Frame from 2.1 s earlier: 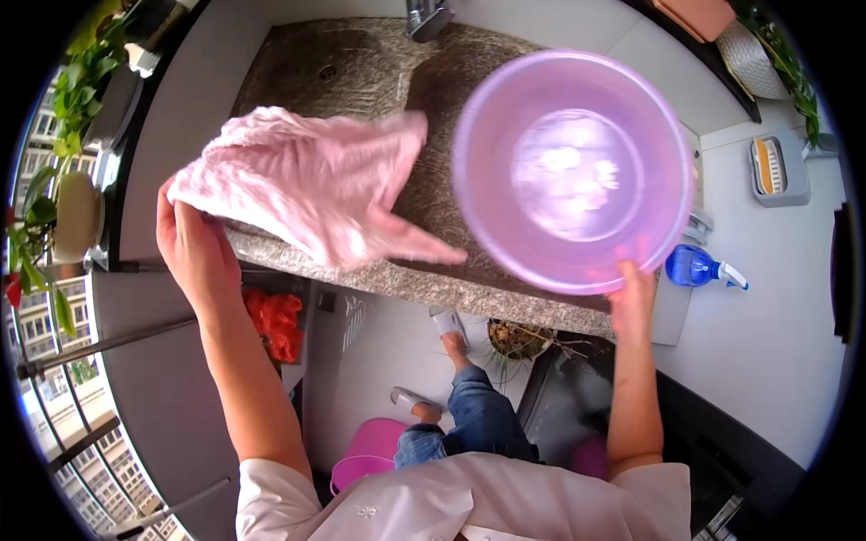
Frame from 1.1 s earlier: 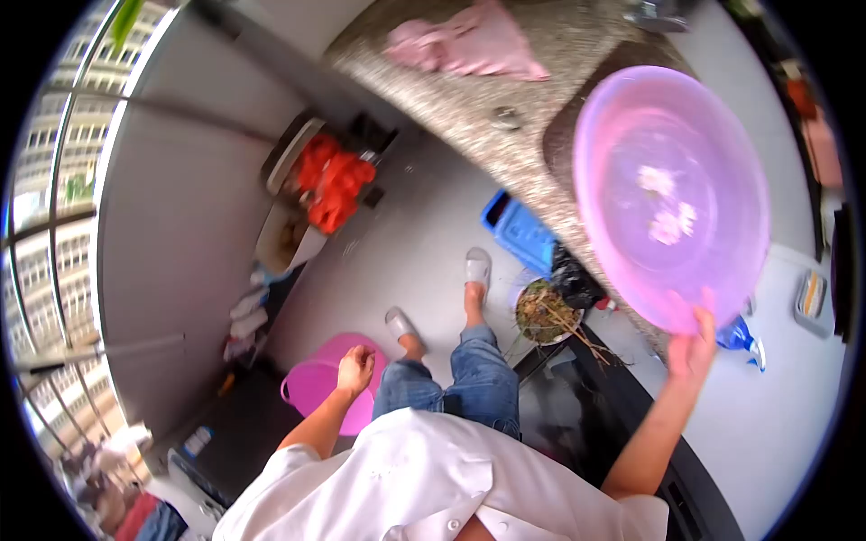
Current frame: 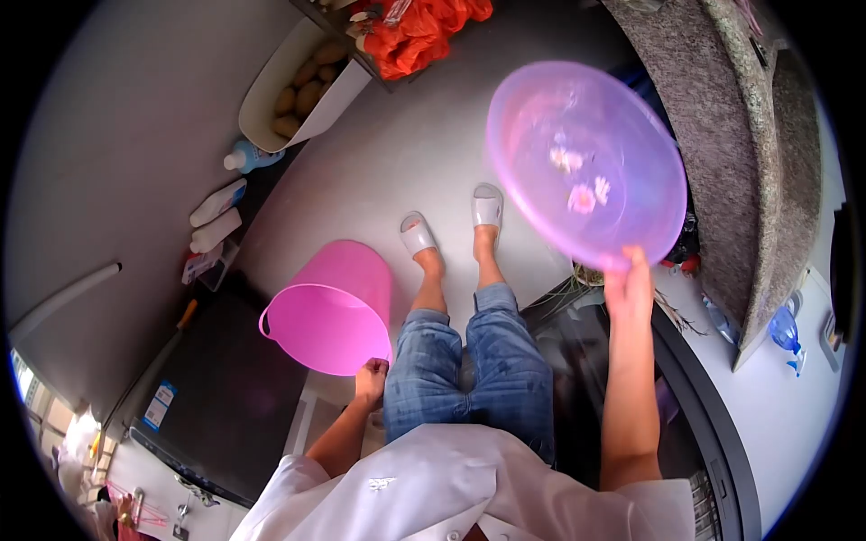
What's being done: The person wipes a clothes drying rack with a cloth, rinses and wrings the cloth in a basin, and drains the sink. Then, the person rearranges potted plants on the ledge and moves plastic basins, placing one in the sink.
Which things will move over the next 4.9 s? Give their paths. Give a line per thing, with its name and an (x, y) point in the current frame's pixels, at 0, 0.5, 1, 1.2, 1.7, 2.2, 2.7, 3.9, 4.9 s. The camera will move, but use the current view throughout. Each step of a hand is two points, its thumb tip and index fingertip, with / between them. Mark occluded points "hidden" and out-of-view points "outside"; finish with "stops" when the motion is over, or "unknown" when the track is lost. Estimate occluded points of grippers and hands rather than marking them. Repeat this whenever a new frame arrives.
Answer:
translucent purple basin with flower print: (586, 165) (581, 45) (558, 42) (567, 44) (553, 90) (569, 279) (833, 290) (803, 238) (796, 301)
pink plastic bucket with two handles: (332, 311) (332, 311) (332, 311) (332, 311) (332, 311) (332, 311) (332, 311) (316, 319) (393, 240)
left hand: (385, 362)/(385, 365) (392, 372)/(393, 375) (402, 370)/(403, 372) (402, 370)/(404, 372) (395, 363)/(397, 366) (375, 354)/(378, 354) (383, 328)/(386, 332) (354, 354)/(355, 348) (381, 337)/(365, 333)
right hand: (625, 245)/(626, 231) (607, 52)/(611, 63) (578, 32)/(596, 37) (576, 43)/(609, 41) (577, 133)/(594, 122) (649, 387)/(661, 345) (806, 382)/(806, 371) (788, 295)/(784, 282) (800, 305)/(792, 294)

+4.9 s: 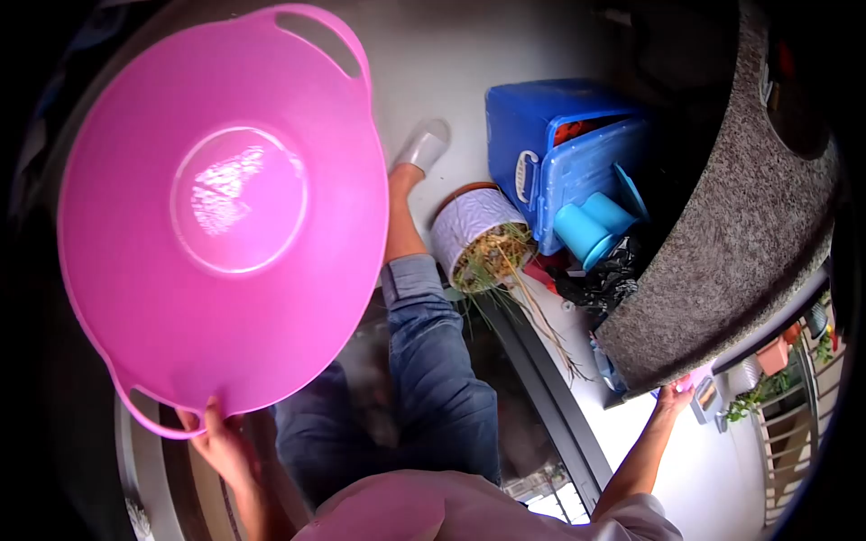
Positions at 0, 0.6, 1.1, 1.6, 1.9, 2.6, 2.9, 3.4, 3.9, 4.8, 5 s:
translucent purple basin with flower print: (690, 377) (687, 386) (684, 391) (686, 386) (681, 382) (710, 310) (709, 307) (710, 307) (707, 306) (737, 355) (736, 358)
pink plastic bucket with two handles: (227, 216) (272, 221) (304, 226) (312, 204) (388, 131) (583, 70) (583, 59) (620, 38) (617, 38) hidden hidden
left hand: (211, 401)/(183, 382) (218, 385)/(196, 368) (239, 381)/(228, 371) (268, 378)/(235, 358) (334, 340)/(286, 312) (499, 183)/(495, 168) (497, 150)/(491, 143) (586, 56)/(578, 35) (531, 99)/(503, 65) (800, 379)/(801, 377) (814, 355)/(821, 346)
right hand: (692, 382)/(688, 370) (700, 377)/(698, 363) (699, 378)/(695, 368) (706, 372)/(696, 364) (689, 375)/(685, 367) (683, 371)/(680, 363) (683, 371)/(680, 364) (685, 372)/(682, 364) (684, 371)/(680, 363) (707, 382)/(716, 392) (707, 379)/(717, 392)

